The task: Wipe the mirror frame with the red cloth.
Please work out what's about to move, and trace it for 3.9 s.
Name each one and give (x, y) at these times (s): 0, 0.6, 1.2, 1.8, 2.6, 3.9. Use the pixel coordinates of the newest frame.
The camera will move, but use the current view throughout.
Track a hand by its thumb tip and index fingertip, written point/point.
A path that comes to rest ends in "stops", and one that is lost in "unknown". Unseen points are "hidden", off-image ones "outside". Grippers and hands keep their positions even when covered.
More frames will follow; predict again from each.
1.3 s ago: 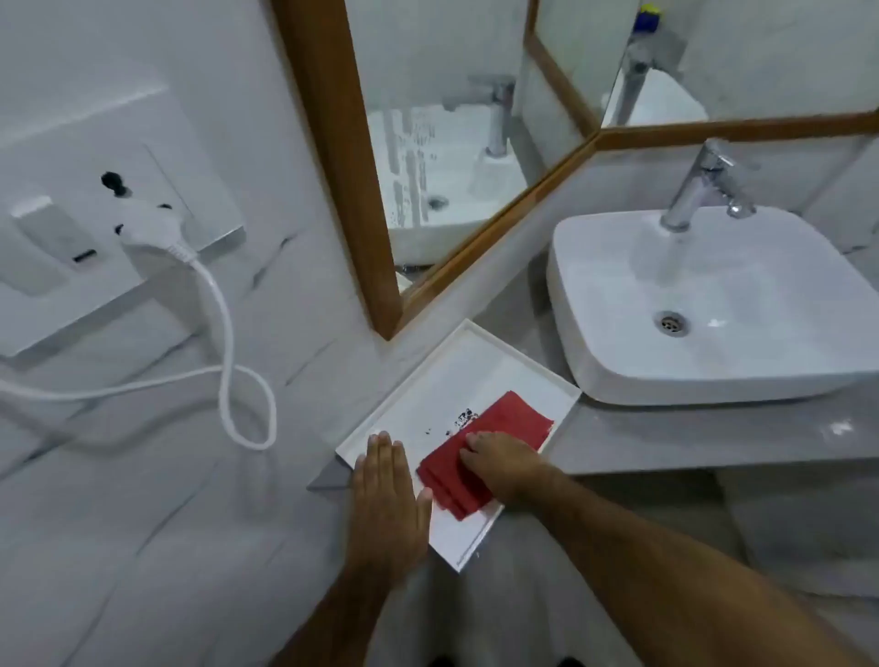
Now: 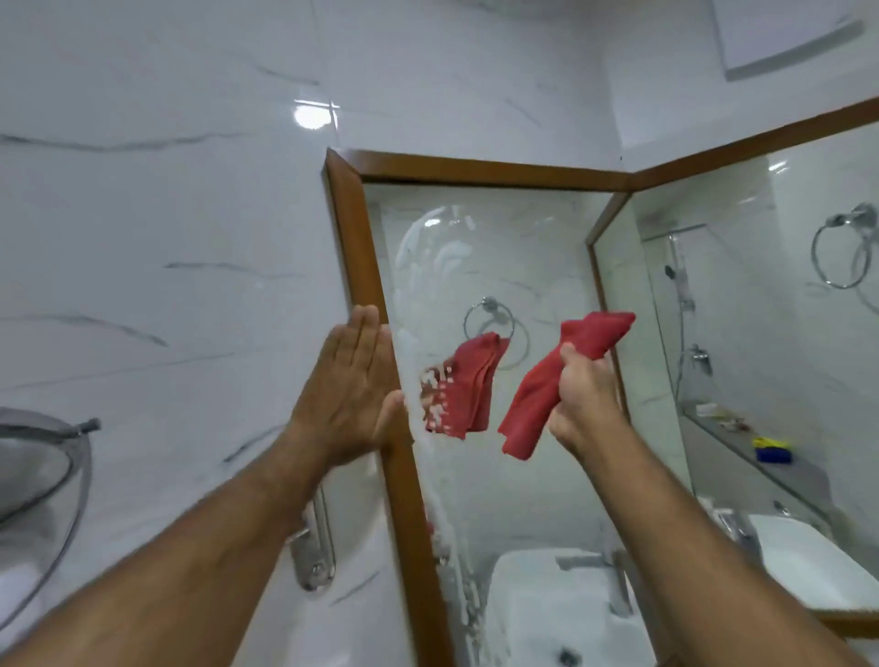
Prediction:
red cloth: (560, 374) (467, 234) (456, 392) (446, 378) (470, 500) outside
left hand: (402, 389)/(383, 323) (370, 292)/(347, 225) (376, 373)/(350, 268) (408, 470)/(363, 331) (441, 643)/(387, 488) outside/(408, 625)
right hand: (559, 350)/(558, 335) (430, 225)/(442, 191) (428, 421)/(413, 375) (422, 401)/(408, 362) (442, 528)/(428, 480) outside

